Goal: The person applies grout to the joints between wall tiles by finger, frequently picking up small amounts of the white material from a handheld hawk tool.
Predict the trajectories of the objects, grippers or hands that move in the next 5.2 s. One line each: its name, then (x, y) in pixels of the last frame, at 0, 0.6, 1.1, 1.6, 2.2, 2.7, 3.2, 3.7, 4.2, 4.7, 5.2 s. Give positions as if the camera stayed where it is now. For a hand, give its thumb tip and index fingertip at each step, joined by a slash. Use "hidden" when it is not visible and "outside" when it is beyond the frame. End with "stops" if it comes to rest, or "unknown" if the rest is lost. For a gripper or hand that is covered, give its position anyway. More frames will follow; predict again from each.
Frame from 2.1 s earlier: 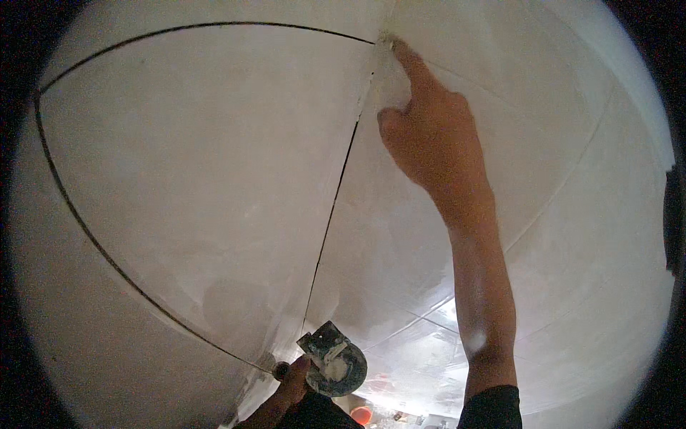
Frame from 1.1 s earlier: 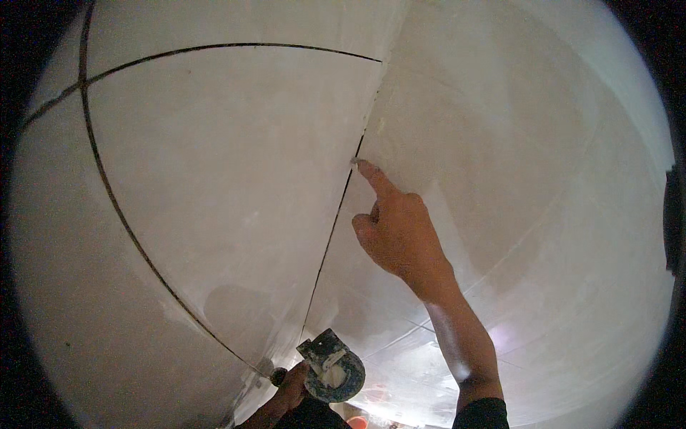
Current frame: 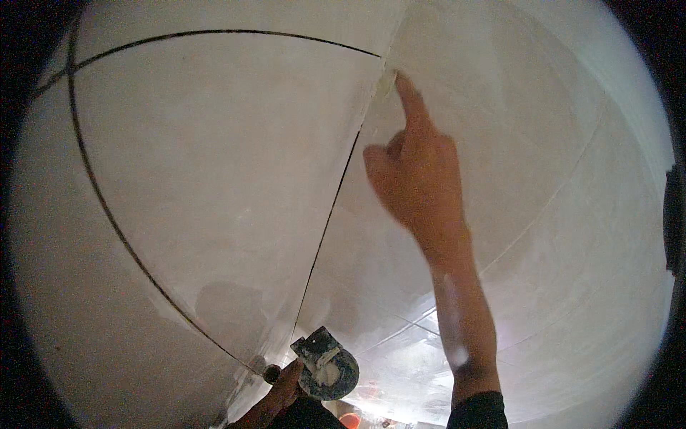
dark round hawk tool with white grout: hidden hidden (312, 359) (314, 362) (312, 362) (315, 373) stops
right hand: (380, 163)/(393, 96) (351, 231)/(358, 166) (323, 386)/(327, 359) (299, 403)/(313, 373) (332, 371)/(340, 347) (340, 245)/(358, 189) (338, 248)/(349, 190) (338, 234)/(353, 173) (333, 261)/(342, 205) (338, 240)/(349, 182) (333, 262)/(343, 209)

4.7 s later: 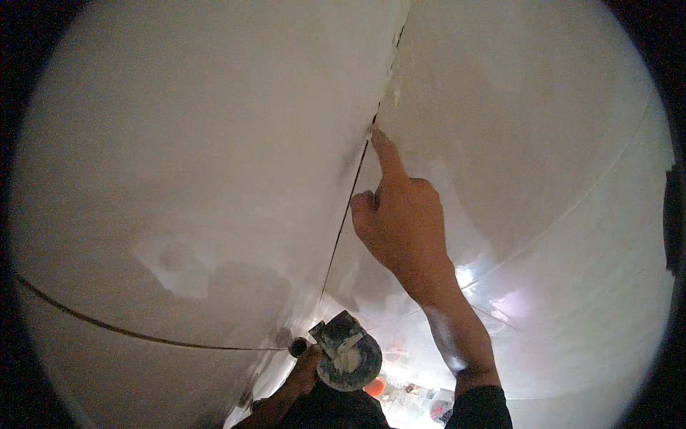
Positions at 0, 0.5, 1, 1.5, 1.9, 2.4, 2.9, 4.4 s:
dark round hawk tool with white grout: (347, 353) (347, 352) (347, 352) (347, 353) (345, 353) (342, 349) (347, 348) (342, 335)
left hand: (314, 347)/(327, 347) (317, 349)/(329, 348) (319, 345)/(331, 344) (318, 346)/(330, 344) (317, 347)/(329, 345) (320, 350)/(327, 343) (321, 340)/(332, 342) (314, 331)/(326, 333)
right hand: (379, 194)/(387, 117) (372, 223)/(381, 154) (376, 223)/(378, 157) (367, 201)/(384, 124) (365, 238)/(377, 173) (351, 220)/(370, 153) (350, 331)/(349, 297) (326, 377)/(343, 352)

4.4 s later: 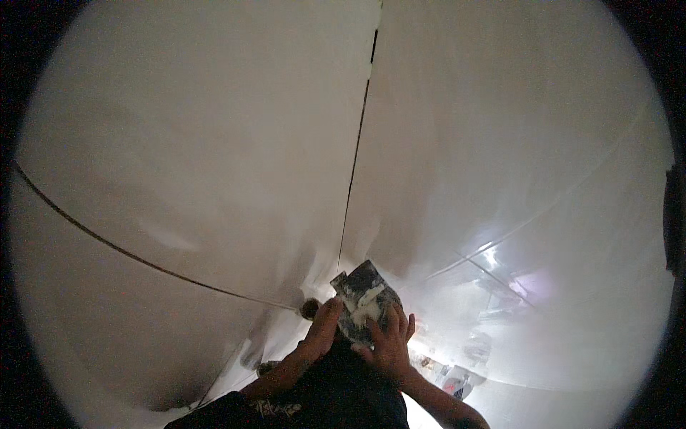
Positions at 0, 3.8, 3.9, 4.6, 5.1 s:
dark round hawk tool with white grout: (366, 302) (368, 304) (368, 304) (365, 312) (371, 317)
right hand: (349, 347)/(367, 319) (354, 344)/(370, 318) (353, 343)/(370, 317) (386, 223)/(408, 174) (379, 195)/(394, 136)

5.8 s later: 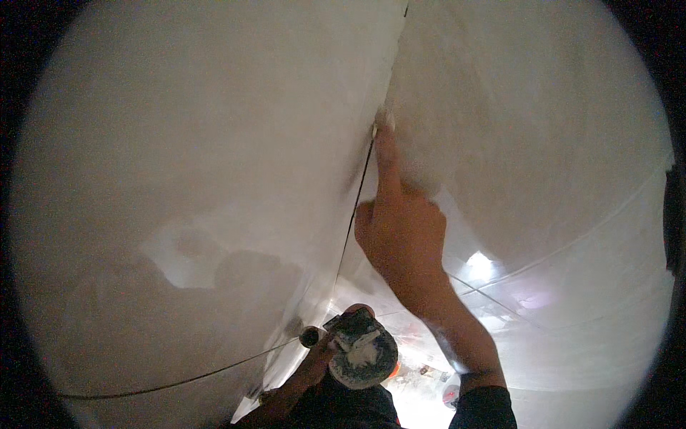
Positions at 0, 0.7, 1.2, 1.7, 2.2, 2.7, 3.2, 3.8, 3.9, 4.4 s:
right hand: (375, 206)/(390, 123) (375, 218)/(401, 139) (385, 202)/(409, 119) (363, 196)/(395, 117) (370, 187)/(391, 99) (358, 215)/(380, 135) (362, 196)/(382, 115) (358, 242)/(367, 176) (354, 240)/(368, 168) (359, 222)/(374, 144)

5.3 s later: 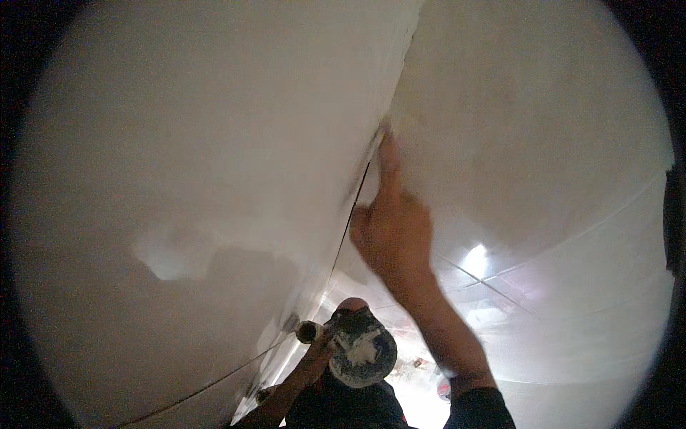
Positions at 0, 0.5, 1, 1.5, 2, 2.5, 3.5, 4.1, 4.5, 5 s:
dark round hawk tool with white grout: (361, 347) (360, 350) (358, 347) (360, 348) (358, 347) (354, 347) (373, 323) (361, 311) (379, 320) (386, 316)
left hand: (335, 343)/(335, 326) (335, 349)/(335, 332) (334, 345)/(334, 331) (333, 346)/(334, 333) (336, 344)/(333, 330) (328, 339)/(328, 330) (342, 309)/(351, 312) (337, 299)/(341, 300) (354, 310)/(355, 311) (364, 310)/(363, 309)
right hand: (371, 214)/(390, 135) (381, 188)/(402, 103) (351, 237)/(370, 179) (357, 242)/(373, 186) (355, 250)/(367, 198) (362, 278)/(362, 234) (422, 379)/(411, 346) (438, 368)/(415, 346) (428, 362)/(416, 328) (416, 355)/(404, 341)

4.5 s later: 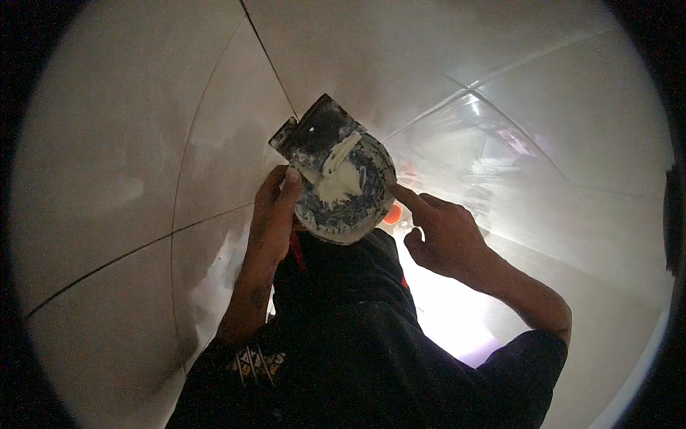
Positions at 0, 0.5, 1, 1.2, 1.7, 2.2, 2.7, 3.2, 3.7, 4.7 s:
dark round hawk tool with white grout: (338, 175) (358, 167) (361, 205) (363, 214) (363, 214) (362, 226) (363, 228) (364, 233) (365, 235) (362, 226)
left hand: (291, 169)/(306, 169) (323, 164)/(328, 162) (338, 201)/(340, 196) (342, 211)/(338, 203) (338, 215)/(335, 201) (340, 226)/(341, 214) (342, 229)/(341, 216) (342, 231)/(341, 218) (342, 235)/(342, 220) (342, 221)/(344, 210)
right hand: (418, 231)/(393, 182) (403, 220)/(387, 200) (316, 73)/(331, 6) (311, 58)/outside (315, 51)/outside (311, 67)/(316, 5) (321, 76)/(323, 15) (314, 90)/(320, 27) (310, 53)/outside (321, 92)/(315, 28)

